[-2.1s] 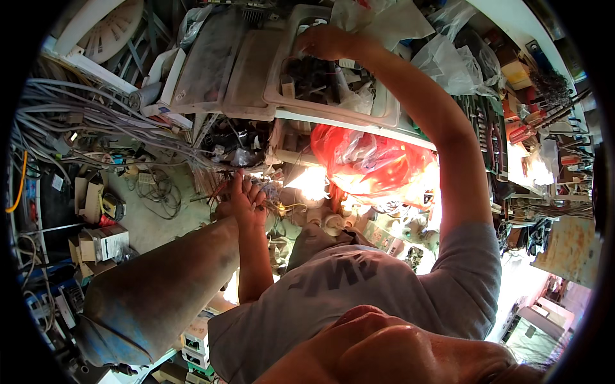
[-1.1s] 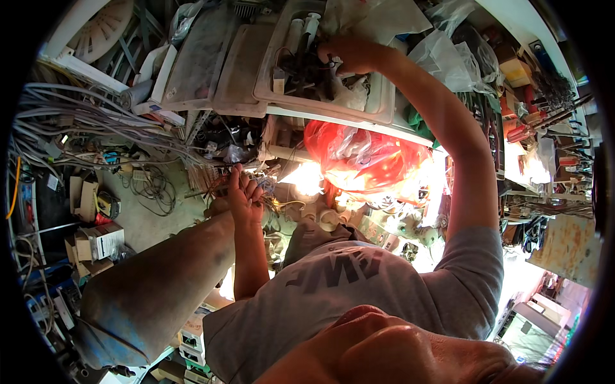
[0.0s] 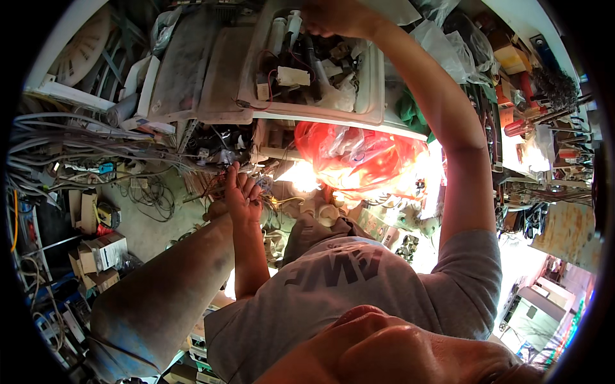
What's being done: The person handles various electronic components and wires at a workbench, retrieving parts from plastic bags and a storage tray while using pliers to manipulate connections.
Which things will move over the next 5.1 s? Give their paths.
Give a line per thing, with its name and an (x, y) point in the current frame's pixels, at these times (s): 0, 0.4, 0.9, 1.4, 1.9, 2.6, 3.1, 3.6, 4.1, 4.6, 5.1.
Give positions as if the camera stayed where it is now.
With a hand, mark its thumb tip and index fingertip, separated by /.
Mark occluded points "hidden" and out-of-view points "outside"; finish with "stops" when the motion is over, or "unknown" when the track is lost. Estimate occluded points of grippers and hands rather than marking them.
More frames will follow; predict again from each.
bundle of thin coloured wires: (258, 182) (253, 179) (248, 154) (308, 162) (363, 193) (388, 202) (392, 240) (309, 212) (272, 208) (265, 210) (266, 209)
black pen-shaped tool: (312, 67) (315, 67) (355, 79) (365, 187) (415, 174) (437, 189) (480, 178) (450, 182) (352, 168) (337, 155) (337, 149)
left hand: (229, 168)/(236, 163) (230, 166)/(238, 162) (256, 154)/(269, 152) (334, 164)/(337, 154) (382, 207)/(376, 196) (398, 214)/(392, 223) (390, 246)/(387, 256) (315, 204)/(331, 209) (275, 204)/(291, 210) (269, 208)/(282, 216) unknown
right hand: (307, 31)/(304, 28) (309, 47)/(319, 45) (368, 58)/(348, 52) (375, 183)/(358, 176) (400, 178)/(386, 180) (427, 188)/(409, 189) (484, 162)/(472, 162) (465, 164)/(451, 167) (334, 150)/(344, 149) (321, 127)/(329, 131) (323, 122)/(331, 128)

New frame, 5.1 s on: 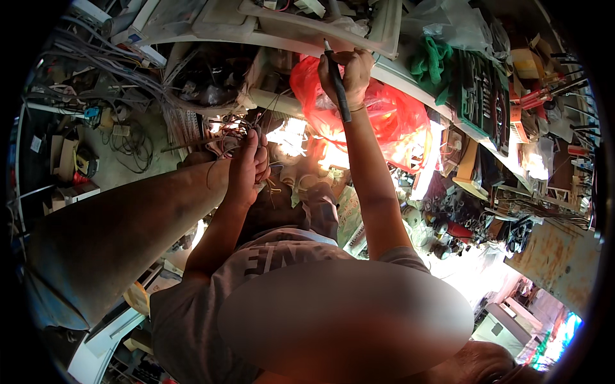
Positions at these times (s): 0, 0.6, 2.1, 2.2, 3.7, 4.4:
bundle of thin coloured wires: (243, 138) (245, 137) (281, 121) (281, 118) outside outside
black pen-shaped tool: (338, 84) (343, 86) (359, 118) (359, 117) (372, 27) (372, 27)
right hand: (328, 56)/(336, 60) (333, 56)/(340, 60) (338, 116)/(339, 123) (339, 116)/(340, 122) (407, 34)/(411, 18) outside

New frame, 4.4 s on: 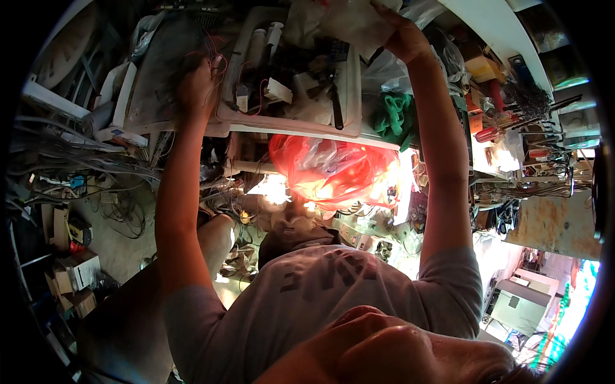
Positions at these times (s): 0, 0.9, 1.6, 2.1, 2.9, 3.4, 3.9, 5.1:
bundle of thin coloured wires: (209, 60) (210, 54) (175, 141) (253, 201) (268, 218) (260, 196) hidden (261, 209)
large translucent plastic bag: (354, 21) (370, 29) (373, 66) (318, 114) (345, 145) (343, 174) (313, 231) (352, 249)
left hand: (220, 58)/(206, 69) (221, 56)/(206, 65) (188, 117)/(213, 106) (279, 171)/(280, 189) (302, 200)/(298, 210) (289, 196)/(291, 193) (254, 197)/(291, 183) (243, 193)/(271, 179)
right hand: (381, 5)/(365, 1) (397, 20)/(375, 1) (409, 59)/(378, 31) (349, 74)/(326, 45) (379, 83)/(370, 64) (360, 165)/(358, 135) (327, 270)/(314, 272) (373, 229)/(349, 209)

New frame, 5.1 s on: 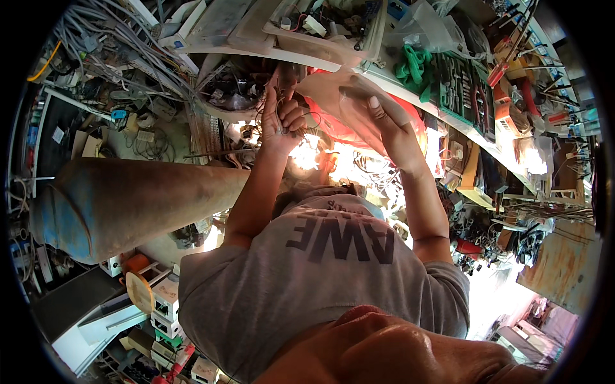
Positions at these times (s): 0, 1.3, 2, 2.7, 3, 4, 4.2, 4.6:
bundle of thin coloured wires: (281, 108) (443, 165) (447, 224) hidden hidden hidden hidden hidden
large translucent plastic bag: (346, 101) (415, 244) (414, 271) (442, 247) (436, 190) (361, 118) (353, 110) (345, 106)
left hand: (268, 90)/(295, 82) (448, 174)/(441, 182) (450, 230)/(447, 232) (419, 202)/(411, 204) (426, 146)/(436, 163) (336, 81)/(372, 96) (322, 79)/(360, 90) (333, 87)/(352, 85)
right hand: (371, 99)/(352, 87) (411, 248)/(403, 243) (413, 277)/(406, 272) (437, 249)/(434, 242) (451, 204)/(437, 188) (362, 126)/(364, 121) (355, 116)/(355, 114) (383, 97)/(381, 92)

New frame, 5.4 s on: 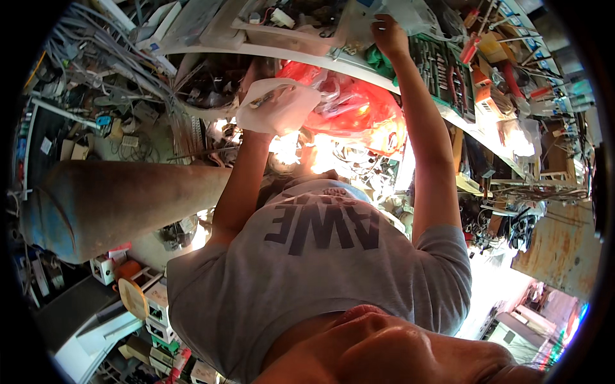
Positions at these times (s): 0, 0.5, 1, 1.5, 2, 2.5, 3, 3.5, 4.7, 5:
large translucent plastic bag: (277, 106) (295, 98) (322, 86) (332, 92) (339, 111) (330, 110) (248, 91) (192, 72) outside (209, 2)
handful of small metal terminals: hidden hidden hidden hidden hidden (325, 110) (323, 133) hidden (355, 124) (371, 129)
left hand: (252, 87)/(273, 79) (245, 81)/(278, 64) (252, 67)/(287, 51) (273, 65)/(307, 55) (298, 60)/(324, 54) (301, 61)/(305, 55) (198, 63)/(213, 50) (143, 68)/(165, 53) outside outside
right hand: (374, 26)/(377, 18) (317, 133)/(307, 118) (313, 83)/(313, 81) (298, 76)/(306, 75) (318, 87)/(316, 76) (312, 98)/(309, 78) (332, 127)/(323, 131) (331, 134)/(323, 129) (380, 116)/(355, 100) (399, 123)/(371, 102)

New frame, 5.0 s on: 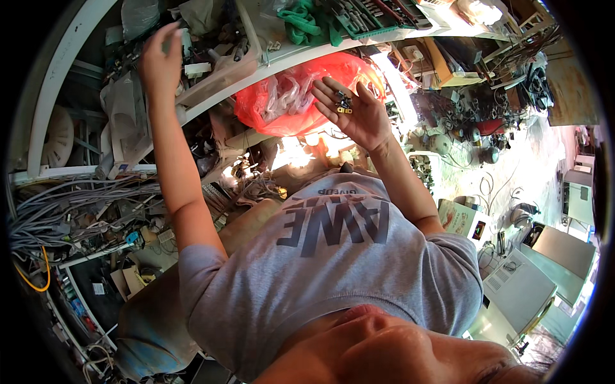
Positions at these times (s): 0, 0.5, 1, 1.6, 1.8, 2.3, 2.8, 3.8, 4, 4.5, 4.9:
handful of small metal terminals: (343, 104) (368, 99) hidden hidden hidden hidden hidden hidden hidden hidden hidden
small clear zip bag: hidden hidden (256, 11) (323, 62) (331, 84) (327, 97) (322, 98) (328, 110) (325, 108) (318, 106) (314, 109)
left hand: (178, 34)/(172, 27) (263, 18)/(267, 14) (250, 4)/(247, 2) (311, 52)/(313, 55) (327, 79)/(319, 81) (340, 105)/(325, 96) (330, 106)/(324, 98) (327, 112)/(328, 114) (326, 112)/(323, 112) (316, 111)/(310, 108) (322, 114)/(317, 114)
right hand: (362, 80)/(325, 79) (390, 77)/(351, 74) unknown

